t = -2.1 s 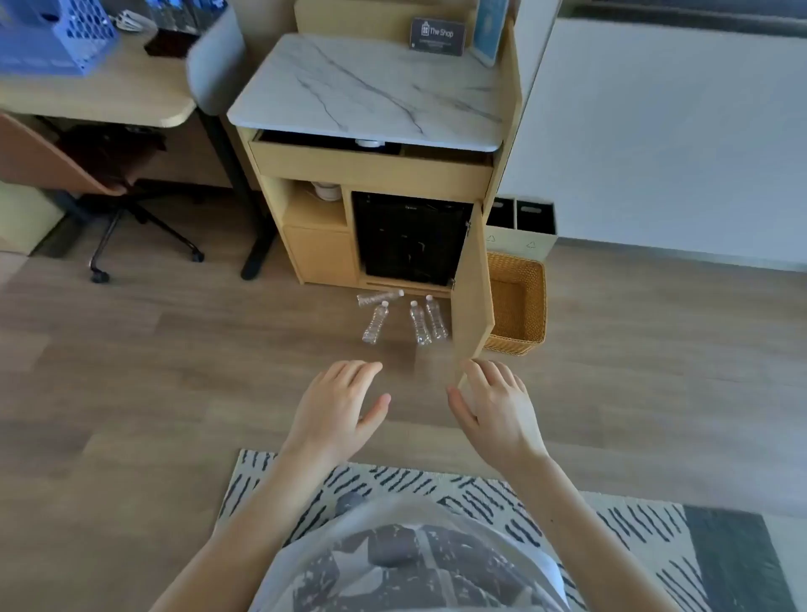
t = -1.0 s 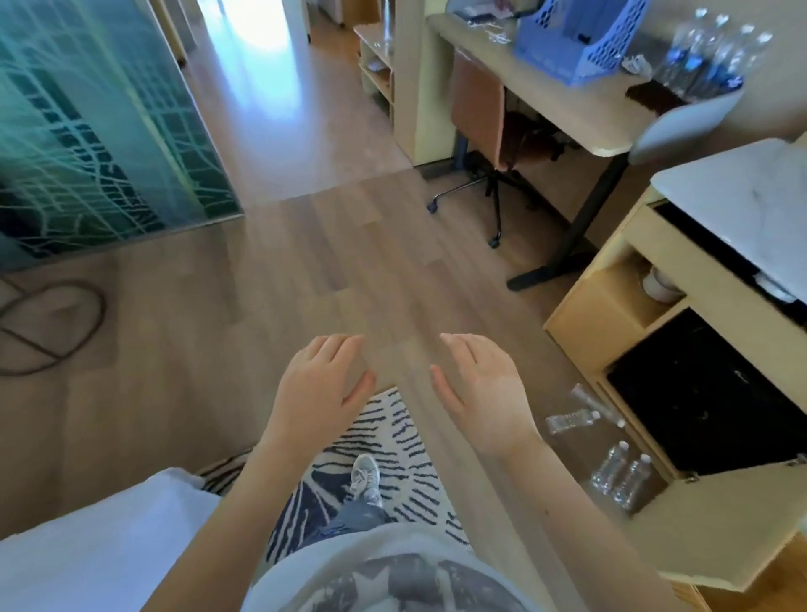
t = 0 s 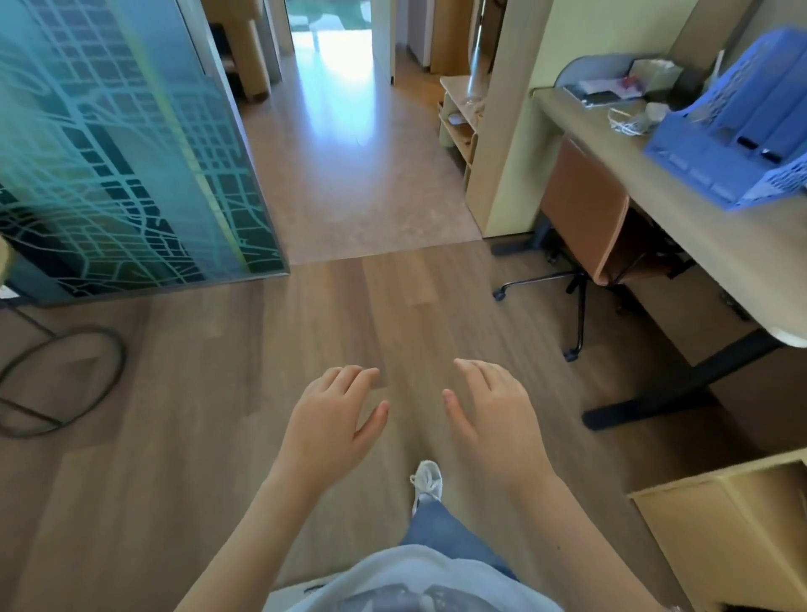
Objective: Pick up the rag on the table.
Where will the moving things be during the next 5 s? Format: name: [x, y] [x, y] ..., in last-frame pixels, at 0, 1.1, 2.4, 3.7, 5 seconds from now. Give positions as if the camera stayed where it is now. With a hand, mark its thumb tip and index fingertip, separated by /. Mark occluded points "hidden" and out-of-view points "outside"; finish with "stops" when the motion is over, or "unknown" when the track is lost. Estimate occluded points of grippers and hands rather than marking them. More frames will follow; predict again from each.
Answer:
dark brown rag: outside outside outside outside [787, 272]
left hand: [381, 402]/[373, 383] [463, 92]/[462, 92] [795, 152]/[792, 160] outside outside/[806, 208]
right hand: [451, 392]/[459, 368] [499, 107]/[509, 103] outside outside [793, 259]/outside

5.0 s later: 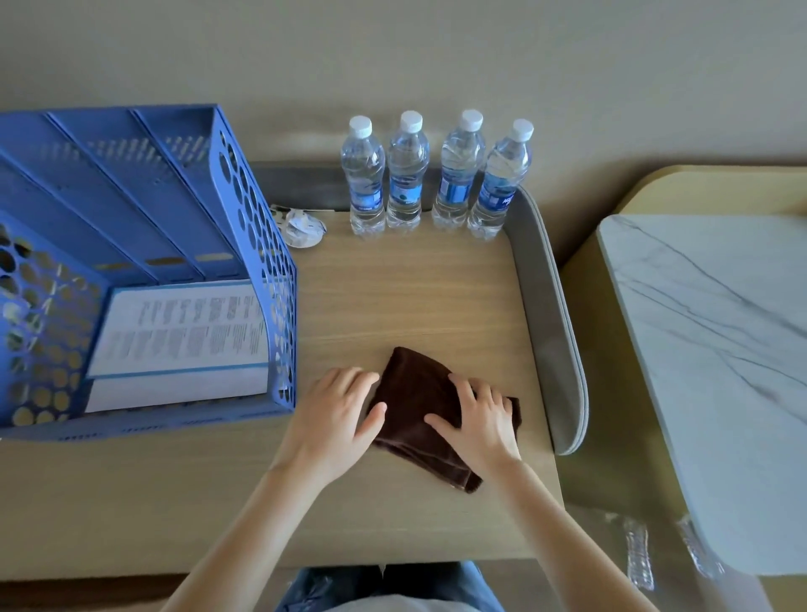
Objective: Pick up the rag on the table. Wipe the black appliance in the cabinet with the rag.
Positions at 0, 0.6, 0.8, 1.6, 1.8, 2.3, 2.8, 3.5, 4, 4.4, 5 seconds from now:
dark brown rag: [435, 416] [431, 443] [431, 444] outside outside outside hidden hidden hidden hidden hidden
left hand: [381, 402]/[373, 386] [366, 425]/[360, 405] [366, 428]/[361, 408] [315, 561]/[341, 493] outside/[375, 571] outside outside outside unknown
right hand: [427, 414]/[453, 373] [445, 443]/[433, 392] [447, 441]/[442, 388] [430, 579]/[451, 561] outside outside outside unknown

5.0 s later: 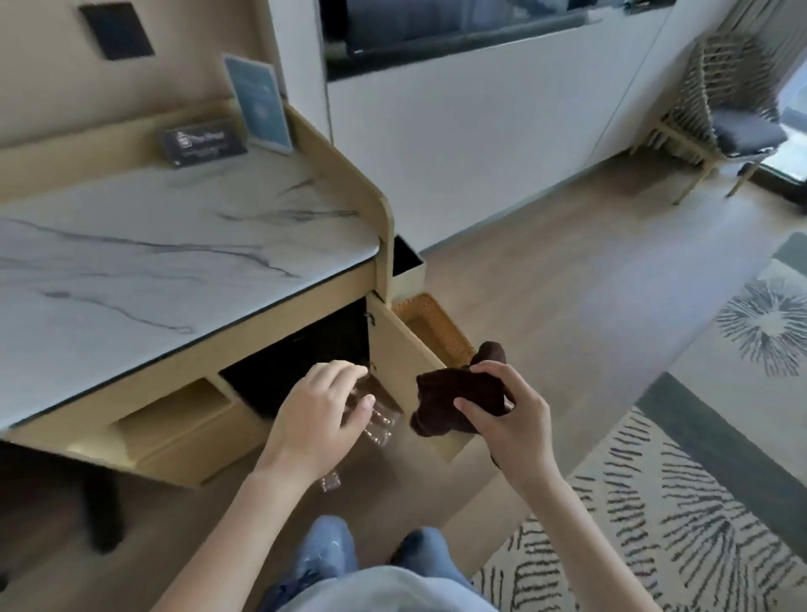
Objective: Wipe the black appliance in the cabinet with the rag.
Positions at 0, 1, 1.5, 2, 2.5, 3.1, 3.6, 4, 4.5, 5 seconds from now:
dark brown rag: [456, 397] [293, 382] [304, 378] [315, 393] [321, 390] [338, 355] [309, 354] [304, 359] [300, 366] [285, 377]
left hand: [368, 396]/[362, 379] [220, 408]/[220, 401] [271, 400]/[271, 394] [293, 395]/[292, 382] [295, 394]/[294, 381] [264, 368]/[248, 351] [258, 369]/[251, 353] [255, 364]/[251, 352] [257, 369]/[251, 354] [253, 377]/[250, 363]
right hand: [457, 406]/[469, 372] [306, 378]/[301, 360] [312, 371]/[310, 365] [315, 377]/[317, 373] [321, 375]/[324, 371] [342, 345]/[351, 332] [310, 341]/[318, 336] [301, 348]/[307, 344] [291, 357]/[297, 352] [273, 374]/[276, 370]

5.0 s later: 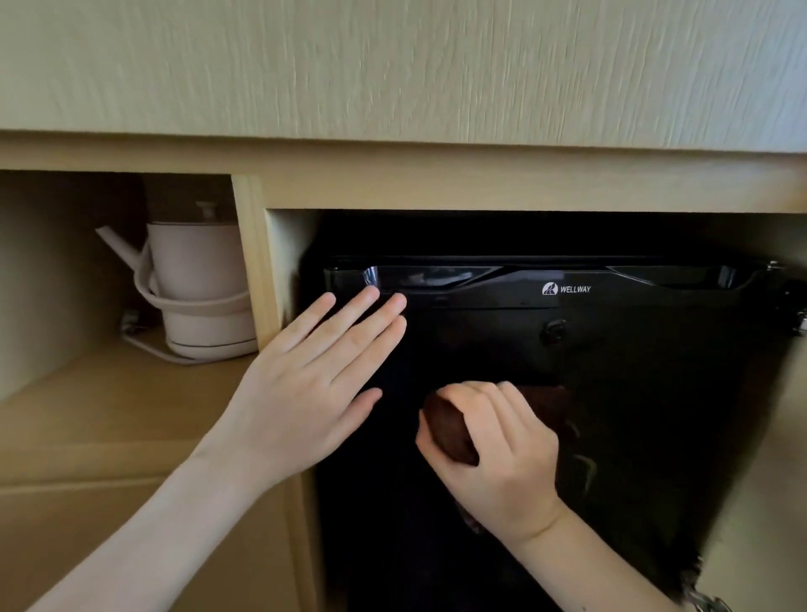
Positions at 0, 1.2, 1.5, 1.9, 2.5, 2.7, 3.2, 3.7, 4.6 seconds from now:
dark brown rag: [464, 429] [457, 459] [430, 439] [457, 412] [475, 451] [457, 420] [421, 492] [409, 456] [483, 449]
left hand: [373, 378]/[389, 308] [364, 389]/[385, 319] [364, 389]/[385, 324] [357, 395]/[381, 335] [359, 403]/[384, 336] [360, 397]/[395, 340] [341, 396]/[377, 346] [337, 390]/[364, 331] [367, 401]/[390, 333]
right hand: [433, 399]/[445, 391] [453, 386]/[464, 385] [410, 395]/[424, 387] [458, 350]/[469, 348] [480, 385]/[495, 377] [451, 366]/[461, 358] [419, 425]/[429, 418] [382, 420]/[391, 409] [484, 387]/[503, 382]

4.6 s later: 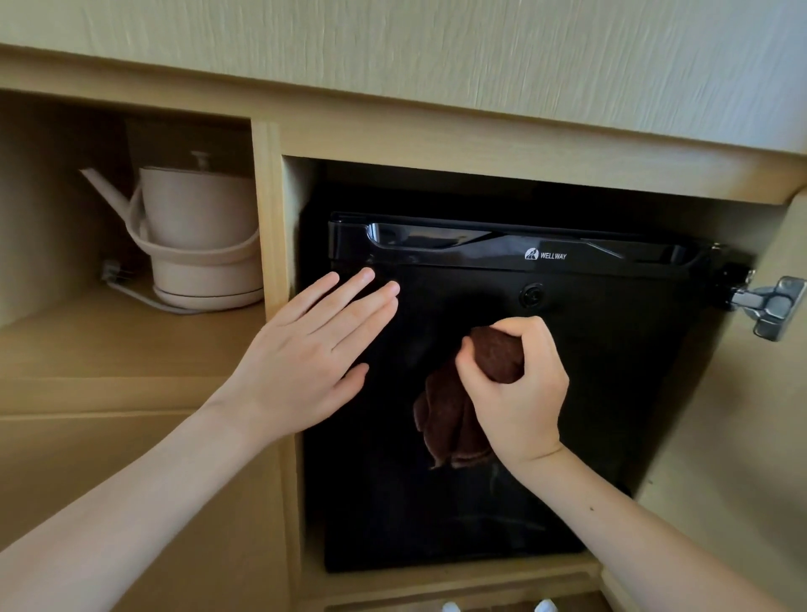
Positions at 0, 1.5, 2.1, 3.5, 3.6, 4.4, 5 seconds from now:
dark brown rag: [464, 394] [597, 376] [604, 377] [553, 391] [532, 404] [608, 392] [603, 378]
left hand: [361, 350]/[385, 288] [412, 352]/[437, 291] [411, 352]/[433, 293] [426, 359]/[459, 306] [438, 368]/[469, 317] [441, 378]/[479, 334] [442, 381]/[478, 338]
right hand: [468, 341]/[485, 336] [628, 339]/[655, 335] [623, 359]/[673, 338] [530, 378]/[596, 349] [504, 398]/[552, 361] [582, 382]/[642, 348] [582, 363]/[649, 337]

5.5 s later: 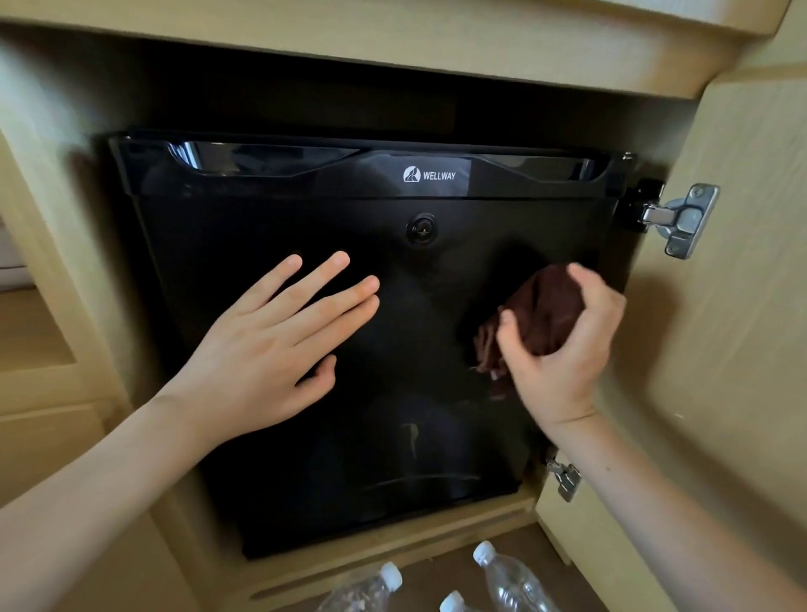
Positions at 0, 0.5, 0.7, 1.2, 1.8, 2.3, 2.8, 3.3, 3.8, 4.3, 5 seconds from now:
dark brown rag: [530, 321] [405, 431] [401, 444] [458, 383] [450, 429] [449, 430] [517, 357] [513, 419] [500, 487] [486, 482] [453, 502]
left hand: [331, 341]/[370, 286] [328, 354]/[365, 306] [327, 406]/[369, 363] [331, 403]/[368, 363] [332, 404]/[370, 365] [331, 405]/[369, 365] [333, 409]/[371, 370] [327, 405]/[369, 370] [333, 405]/[375, 367] [335, 403]/[378, 368] [337, 398]/[379, 365]
right hand: [512, 310]/[571, 266] [386, 429]/[395, 402] [386, 447]/[383, 414] [439, 378]/[473, 339] [432, 429]/[429, 394] [425, 430]/[459, 381] [502, 336]/[561, 313] [503, 395]/[557, 383] [492, 465]/[535, 458] [477, 458]/[526, 449] [444, 481]/[491, 471]

